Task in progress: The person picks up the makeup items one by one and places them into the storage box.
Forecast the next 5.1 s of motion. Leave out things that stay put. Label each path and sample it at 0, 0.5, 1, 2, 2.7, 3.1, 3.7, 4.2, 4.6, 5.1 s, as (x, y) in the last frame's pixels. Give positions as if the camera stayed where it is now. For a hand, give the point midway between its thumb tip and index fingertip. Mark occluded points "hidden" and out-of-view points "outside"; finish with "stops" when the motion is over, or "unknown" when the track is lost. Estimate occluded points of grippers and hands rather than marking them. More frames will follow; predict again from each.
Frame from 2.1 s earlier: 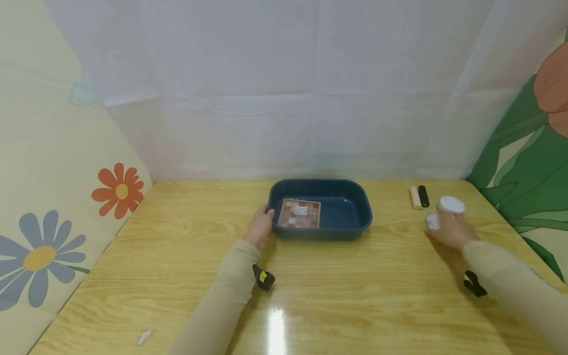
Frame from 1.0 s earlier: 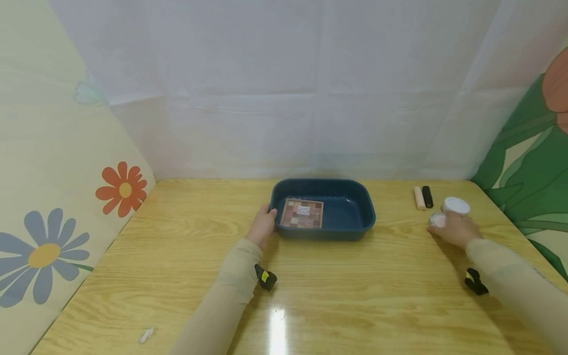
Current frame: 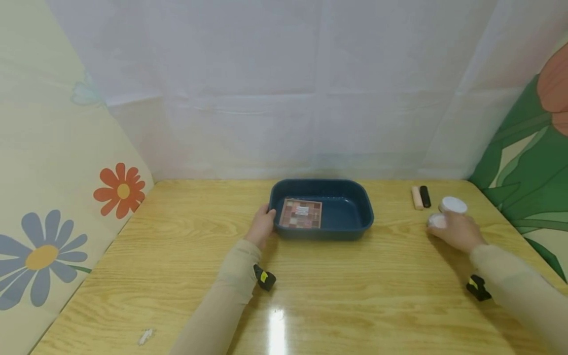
round white-pink blush compact: (438, 222) (437, 221) (435, 221) (431, 222) (426, 224) (424, 223) (421, 224) (419, 225) (418, 226) (414, 227)
right hand: (441, 220) (441, 219) (439, 218) (433, 225) (428, 224) (426, 224) (421, 223) (419, 223) (419, 226) (416, 228)

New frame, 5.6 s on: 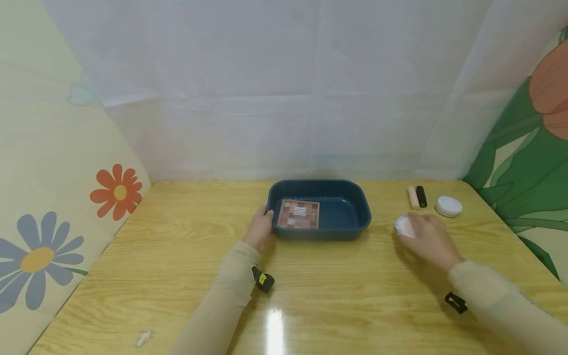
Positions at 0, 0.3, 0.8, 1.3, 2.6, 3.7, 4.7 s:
round white-pink blush compact: (406, 226) (404, 226) (402, 225) (402, 226) (396, 225) (387, 224) (376, 222)
right hand: (408, 226) (407, 225) (404, 225) (404, 226) (397, 224) (389, 223) (378, 221)

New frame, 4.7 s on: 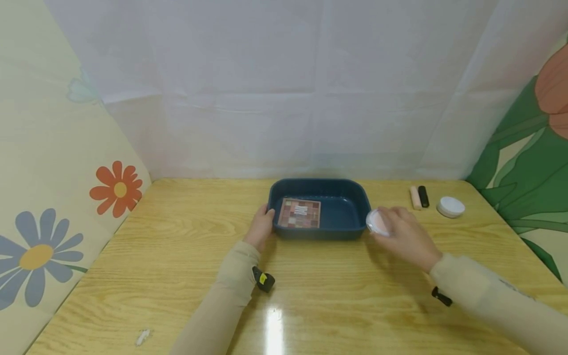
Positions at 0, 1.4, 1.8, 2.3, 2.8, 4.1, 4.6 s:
round white-pink blush compact: (378, 222) (360, 214) (348, 208) (339, 204) (336, 205) (330, 218) (329, 220)
right hand: (380, 222) (362, 214) (347, 209) (339, 202) (336, 204) (332, 217) (331, 217)

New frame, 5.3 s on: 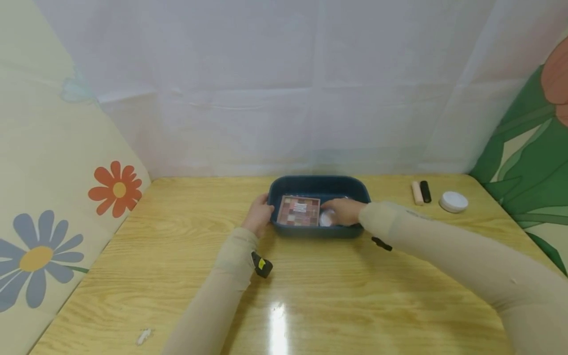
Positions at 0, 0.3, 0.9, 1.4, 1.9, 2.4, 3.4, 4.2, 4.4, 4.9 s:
right hand: (327, 215) (330, 214) (344, 196) (354, 195) (363, 193) (369, 192) (381, 194) (389, 197) stops

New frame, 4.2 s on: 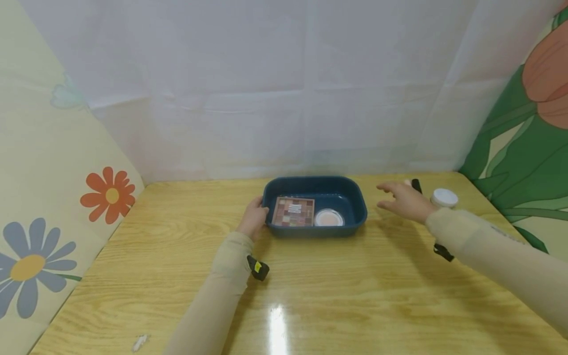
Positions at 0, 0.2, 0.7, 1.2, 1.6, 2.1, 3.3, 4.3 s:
right hand: (381, 195) (383, 195) (385, 196) (388, 195) (391, 195) (394, 196) (401, 196) (411, 197)

